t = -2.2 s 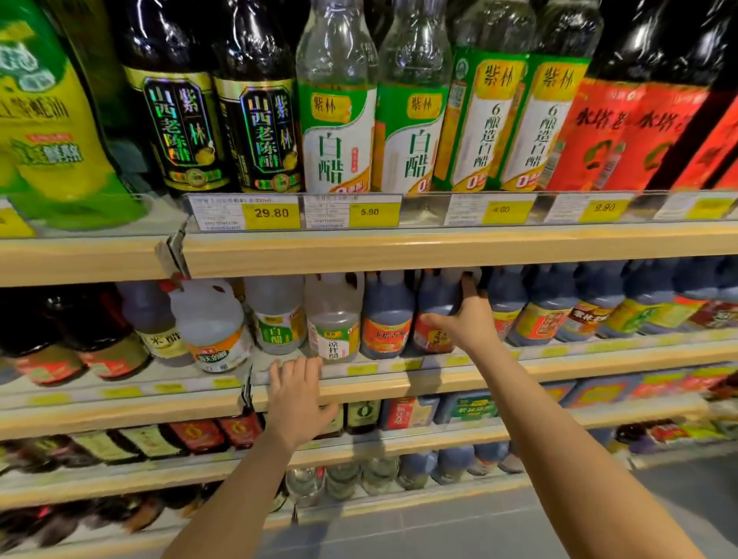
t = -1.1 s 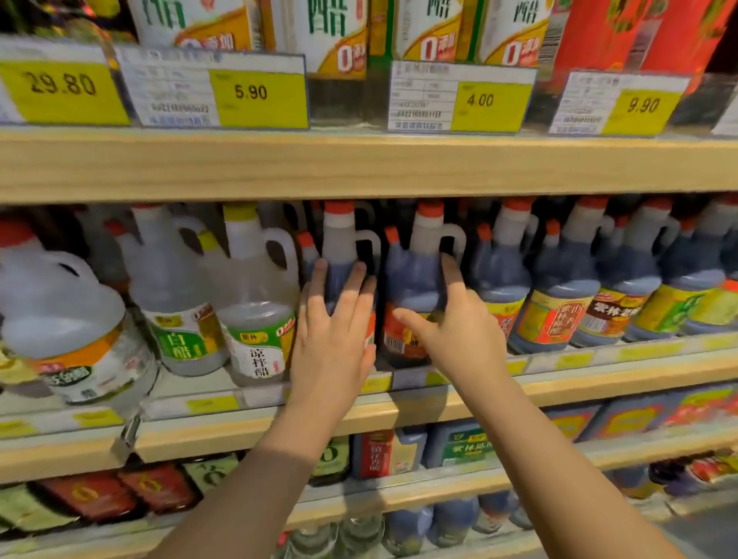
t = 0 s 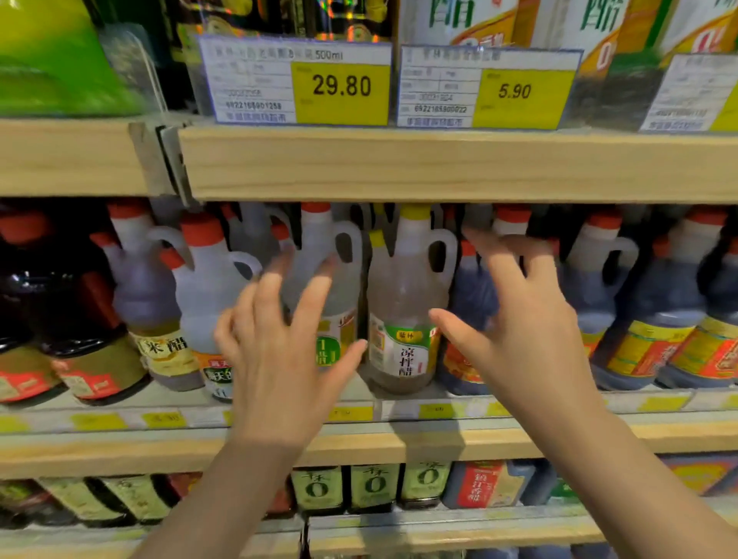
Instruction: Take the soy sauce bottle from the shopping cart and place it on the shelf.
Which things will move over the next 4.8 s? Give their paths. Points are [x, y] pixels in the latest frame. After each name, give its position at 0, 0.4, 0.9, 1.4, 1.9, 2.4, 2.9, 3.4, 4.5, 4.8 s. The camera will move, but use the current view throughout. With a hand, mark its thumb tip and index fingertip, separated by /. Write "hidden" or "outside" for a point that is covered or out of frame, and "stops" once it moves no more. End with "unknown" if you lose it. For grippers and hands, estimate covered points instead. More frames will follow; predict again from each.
white vinegar jug with orange label: [216, 305] [228, 307] [238, 307] [234, 306] [230, 299] [230, 299] [230, 299] [230, 299] [218, 309] [201, 311]
rice vinegar jug with pale yellow label: [156, 300] [156, 300] [156, 300] [156, 300] [156, 300] [156, 300] [156, 300] [144, 308] [170, 302] [167, 327]
left hand: [358, 341]/[319, 275] [272, 349]/[235, 273] [283, 340]/[248, 266] [282, 330]/[242, 260] [362, 344]/[344, 279] [322, 329]/[276, 269] [107, 344]/[45, 254] [116, 343]/[63, 254] [191, 360]/[169, 289] [149, 366]/[115, 294]
right hand: [430, 315]/[469, 258] [286, 307]/[295, 222] [291, 318]/[299, 223] [279, 333]/[298, 242] [385, 340]/[391, 261] [371, 346]/[387, 270] [120, 326]/[90, 240] [116, 321]/[109, 240] [211, 345]/[205, 259] [172, 362]/[182, 272]

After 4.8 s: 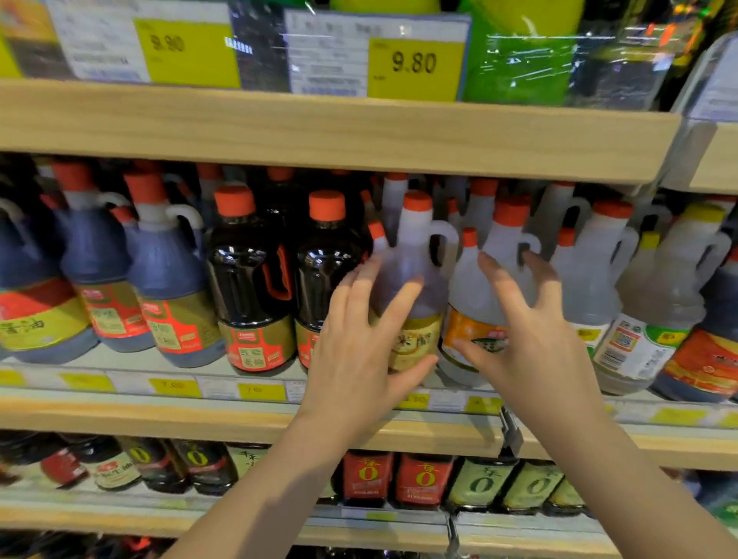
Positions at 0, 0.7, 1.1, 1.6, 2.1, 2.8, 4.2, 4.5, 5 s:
soy sauce jug with red and olive label: [101, 265] [101, 265] [116, 265] [83, 275] [81, 275] [108, 268] [112, 275] stops
soy sauce jug with gold cap: [29, 288] [29, 288] [38, 269] [33, 271] [28, 267] [2, 269] [7, 273] outside [4, 278]
left hand: [428, 347]/[409, 276] [44, 317]/[20, 254] [52, 325]/[31, 254] [52, 323]/[18, 249] [54, 321]/[21, 249] [119, 327]/[111, 259] outside outside outside
right hand: [447, 345]/[472, 259] [61, 317]/[60, 242] [67, 274]/[73, 188] [40, 266]/[46, 190] [44, 280]/[42, 197] [138, 308]/[126, 216] outside outside outside

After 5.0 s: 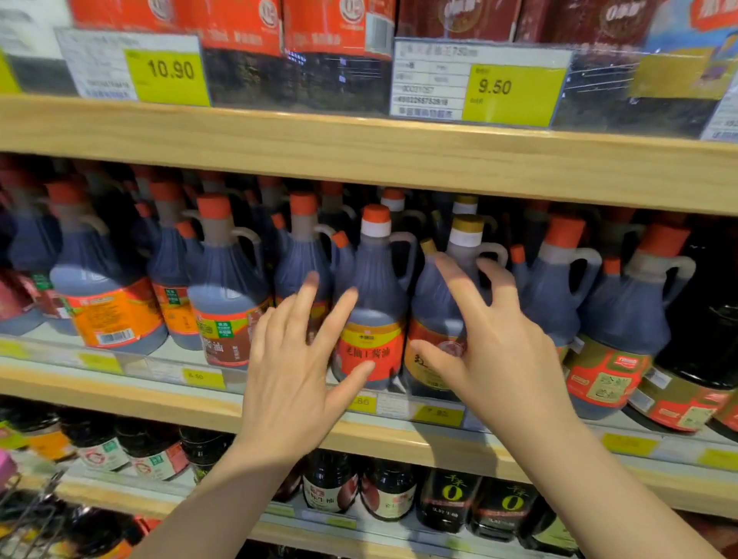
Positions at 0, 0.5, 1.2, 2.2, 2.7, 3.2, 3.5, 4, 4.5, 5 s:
soy sauce jug with yellow and brown label: [302, 271] [307, 284] [301, 293] [321, 298] stops
soy sauce jug with yellow and brown label: [228, 288] [238, 285] [225, 279] [128, 266] [128, 266] [128, 266] [182, 277] [230, 280] stops
soy sauce jug with orange label: [175, 271] [175, 271] [175, 271] [186, 263] [152, 273] [164, 268] [167, 267] [139, 269] stops
soy sauce jug with orange label: [101, 277] [101, 277] [101, 277] [109, 267] [88, 260] [67, 255] stops
left hand: [366, 349]/[345, 282] [261, 334]/[242, 260] [253, 327]/[237, 258] [138, 312]/[108, 236] [112, 303]/[95, 234] [175, 310]/[156, 246] [185, 310]/[161, 245] [42, 296]/[17, 241] outside outside
right hand: [408, 347]/[433, 254] [278, 281]/[281, 207] [276, 303]/[275, 217] [160, 265]/[160, 196] [130, 279]/[128, 201] [184, 299]/[191, 217] [201, 299]/[198, 220] [88, 311]/[84, 240] [9, 253]/outside outside

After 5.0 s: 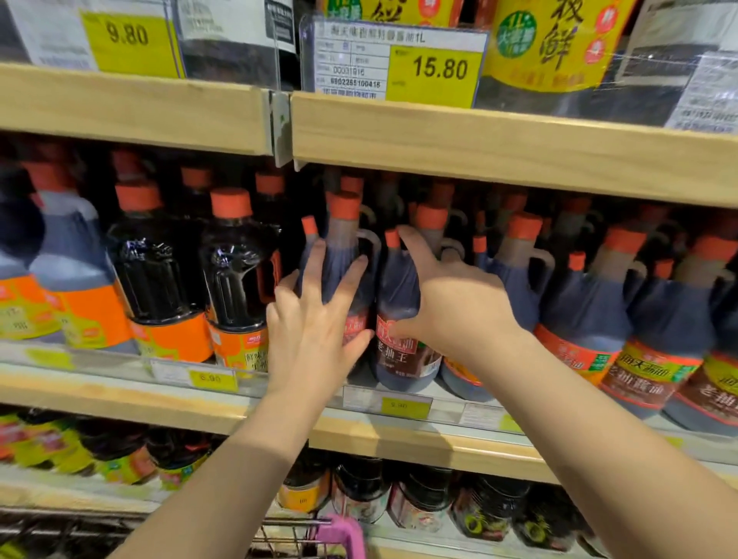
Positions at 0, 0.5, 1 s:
left hand: [363, 341]/[349, 262] [361, 332]/[350, 261] [379, 320]/[351, 254]
right hand: [395, 300]/[402, 215] [391, 311]/[400, 220] [394, 323]/[409, 234]

